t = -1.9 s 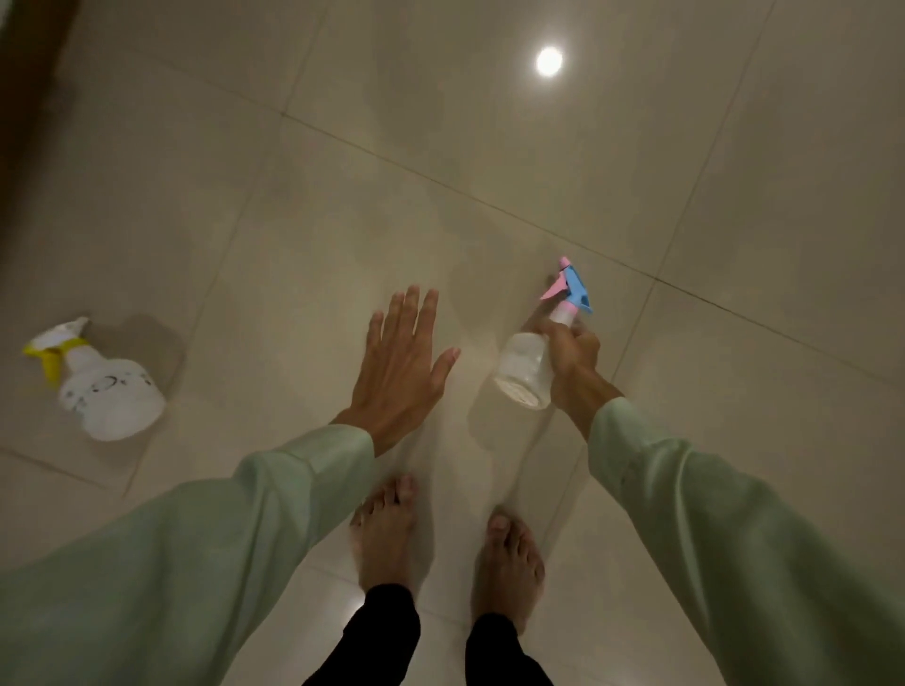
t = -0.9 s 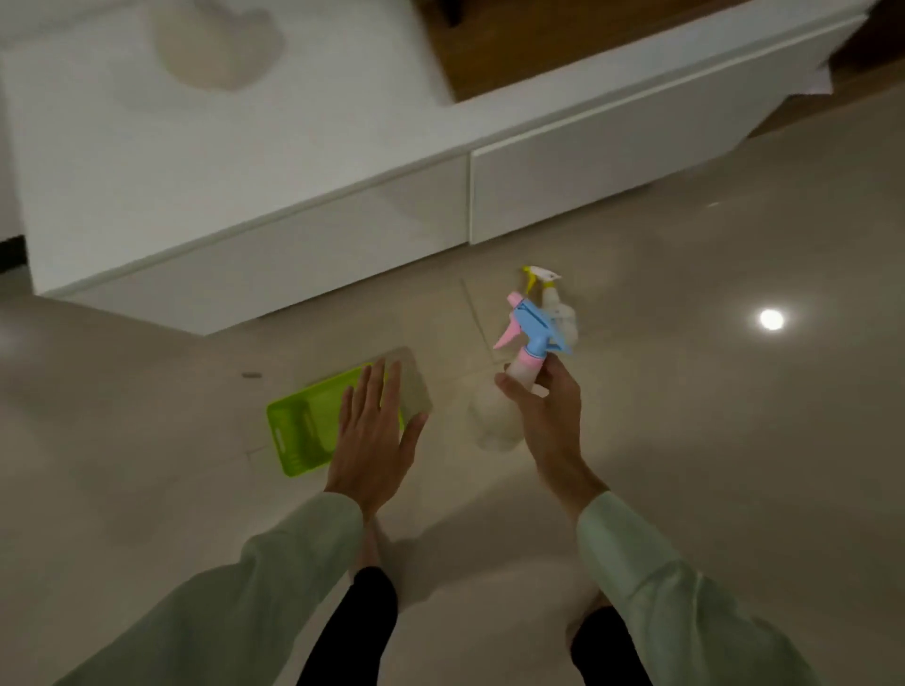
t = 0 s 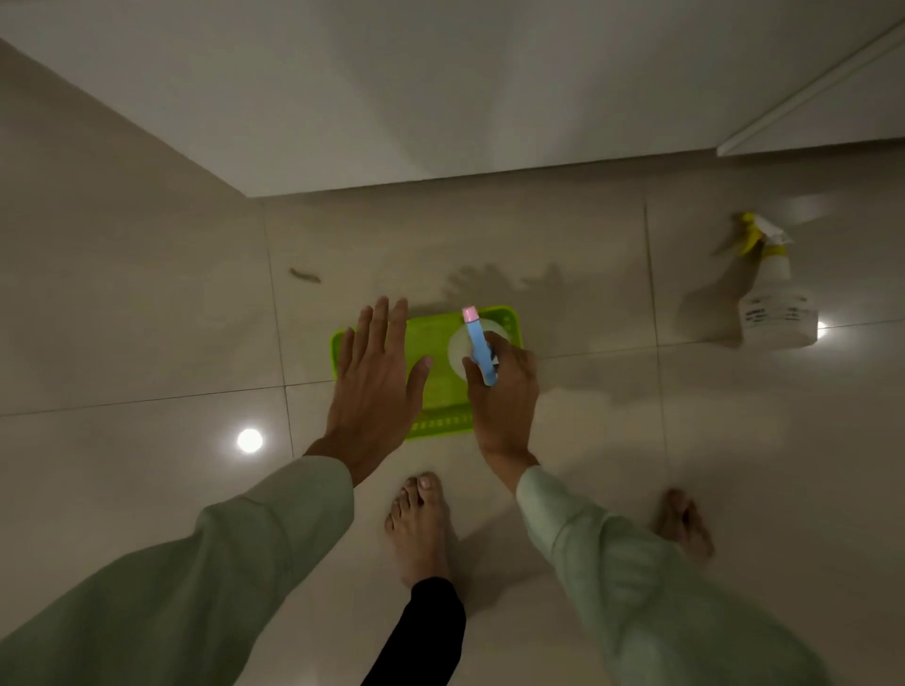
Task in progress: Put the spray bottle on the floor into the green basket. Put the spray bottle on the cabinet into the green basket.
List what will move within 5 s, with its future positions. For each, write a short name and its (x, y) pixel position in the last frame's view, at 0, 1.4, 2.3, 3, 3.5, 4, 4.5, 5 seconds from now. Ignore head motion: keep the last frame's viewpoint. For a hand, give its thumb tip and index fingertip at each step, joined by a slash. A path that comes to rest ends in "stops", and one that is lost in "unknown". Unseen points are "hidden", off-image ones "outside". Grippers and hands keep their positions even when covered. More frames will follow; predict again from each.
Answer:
spray bottle with yellow and white trigger: (775, 294) (775, 294) (764, 361) (377, 385) (380, 365) stops
left hand: (427, 353)/(396, 301) (811, 300)/(796, 242) (687, 372)/(645, 295) (290, 416)/(279, 358) (309, 384)/(298, 336) (281, 421)/(262, 342) unknown
right hand: (469, 362)/(476, 348) (813, 299)/(861, 278) (757, 337)/(762, 313) (361, 394)/(383, 387) (361, 373)/(383, 364) (323, 409)/(406, 337) unknown

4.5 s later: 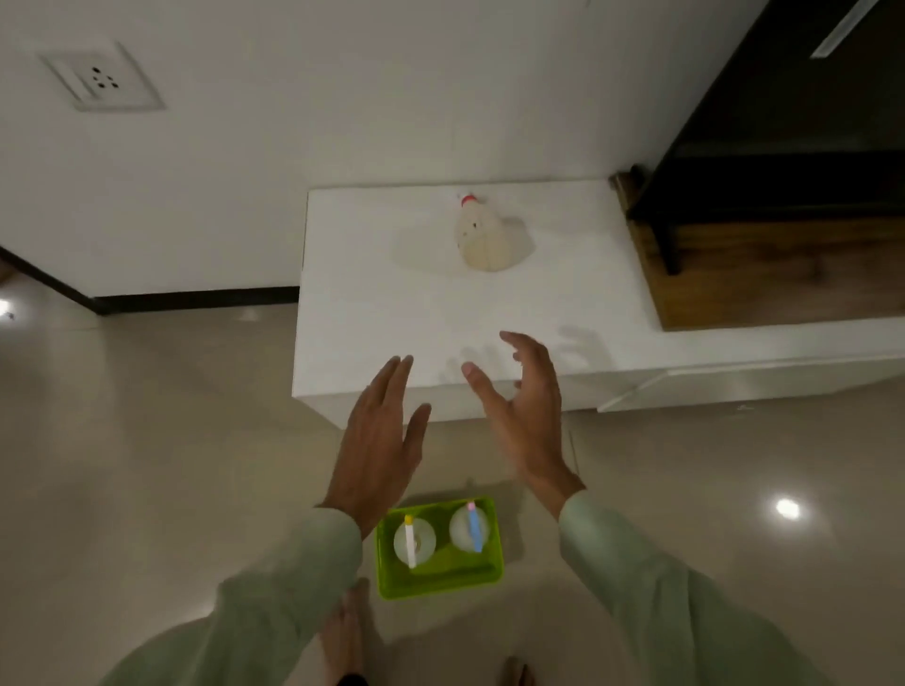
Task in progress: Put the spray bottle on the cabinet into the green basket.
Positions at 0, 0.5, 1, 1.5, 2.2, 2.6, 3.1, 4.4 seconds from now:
spray bottle with red collar: (479, 233) (479, 233) (460, 267) (473, 437) (453, 583) (446, 572) (443, 563) (442, 560)
left hand: (424, 404)/(408, 355) (407, 242)/(398, 210) (399, 275)/(391, 244) (434, 427)/(420, 395) (453, 590)/(452, 564) (447, 589)/(454, 571) (444, 579)/(446, 559) (400, 562)/(403, 570)
right hand: (470, 365)/(500, 333) (446, 203)/(495, 189) (425, 273)/(469, 255) (440, 483)/(488, 426) (422, 612)/(459, 566) (441, 575)/(454, 558) (436, 574)/(455, 555) (436, 579)/(464, 549)

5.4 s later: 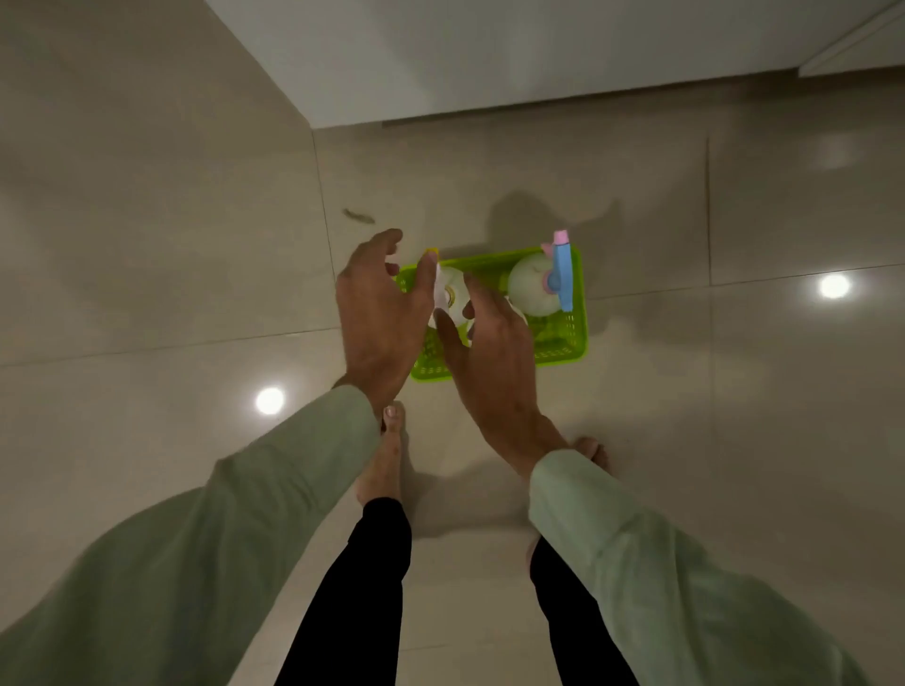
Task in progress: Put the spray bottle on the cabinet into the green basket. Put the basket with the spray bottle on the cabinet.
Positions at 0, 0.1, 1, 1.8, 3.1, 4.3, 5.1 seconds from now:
spray bottle with blue and pink trigger: (543, 283) (543, 283) (558, 276) (549, 285) (590, 271) outside outside
spray bottle with yellow and white trigger: (447, 294) (447, 294) (447, 294) (447, 294) (459, 281) outside outside
spray bottle with red collar: (515, 314) (515, 314) (515, 314) (507, 328) (528, 334) outside outside
green plastic basket: (488, 313) (488, 313) (488, 313) (488, 313) (519, 311) outside outside
left hand: (434, 247)/(404, 230) (434, 244)/(413, 223) (547, 242)/(538, 238) (513, 318)/(497, 295) (411, 353)/(416, 315) outside (461, 44)/(496, 89)
right hand: (441, 307)/(464, 278) (492, 295)/(518, 265) (550, 275)/(563, 278) (498, 352)/(511, 329) (637, 348)/(614, 313) outside (707, 28)/(643, 70)

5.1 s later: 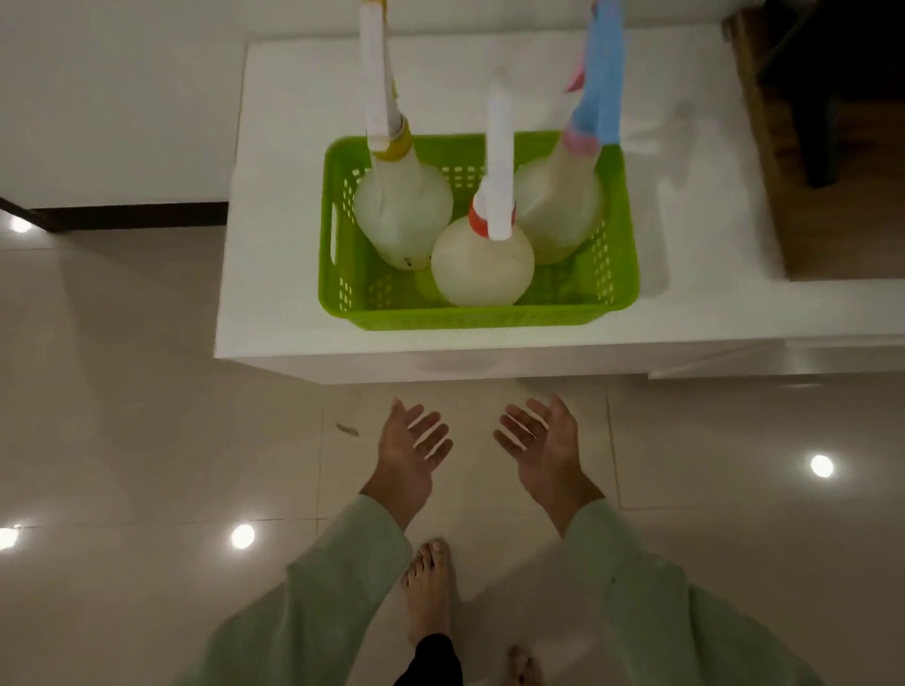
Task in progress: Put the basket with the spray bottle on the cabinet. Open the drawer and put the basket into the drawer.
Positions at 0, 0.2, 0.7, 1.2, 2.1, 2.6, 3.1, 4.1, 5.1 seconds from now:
spray bottle with blue and pink trigger: (568, 173) (568, 173) (568, 173) (568, 173) (568, 173) (568, 173) (571, 188) (589, 435) (558, 449)
spray bottle with yellow and white trigger: (399, 181) (399, 181) (399, 181) (399, 181) (399, 181) (399, 181) (403, 194) (453, 432) (454, 452)
spray bottle with red collar: (485, 243) (485, 243) (485, 243) (485, 243) (485, 243) (485, 243) (492, 253) (525, 495) (509, 496)
green plastic basket: (478, 233) (478, 233) (478, 233) (478, 233) (478, 233) (478, 233) (480, 247) (518, 477) (505, 478)
white cabinet drawer: (488, 362) (487, 355) (498, 377) (502, 427) (509, 554) (511, 573) stops
left hand: (402, 401)/(428, 409) (390, 387)/(419, 384) (398, 405)/(425, 406) (440, 469)/(430, 421) (430, 631)/(436, 597) (363, 287)/(340, 238) (328, 291)/(346, 265) (401, 517)/(402, 492) (425, 521)/(414, 493)
right hand: (545, 397)/(519, 402) (544, 373)/(511, 378) (533, 401)/(510, 403) (538, 459)/(533, 412) (584, 671)/(544, 607) (628, 301)/(672, 273) (625, 278)/(605, 238) (639, 520)/(614, 483) (587, 489)/(589, 465)

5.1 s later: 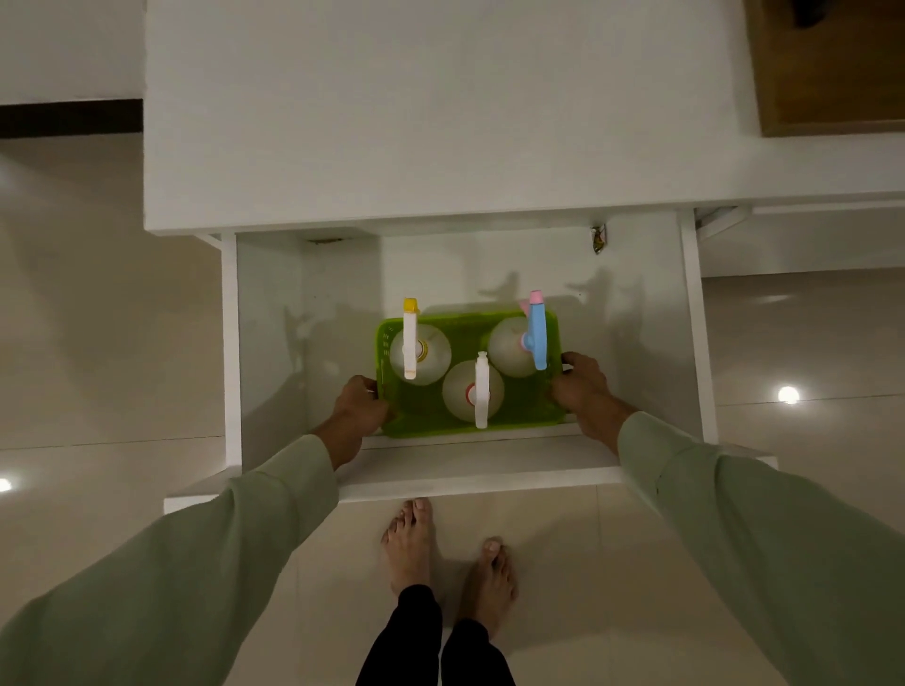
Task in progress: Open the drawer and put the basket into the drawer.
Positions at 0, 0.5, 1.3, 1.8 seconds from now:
white cabinet drawer: (470, 446) (467, 456) (458, 339) (458, 250)
left hand: (391, 417)/(380, 393) (450, 510)/(440, 463) (421, 341)/(422, 257) (400, 237)/(428, 192)
right hand: (550, 383)/(554, 362) (520, 508)/(506, 458) (565, 337)/(512, 253) (570, 236)/(513, 170)

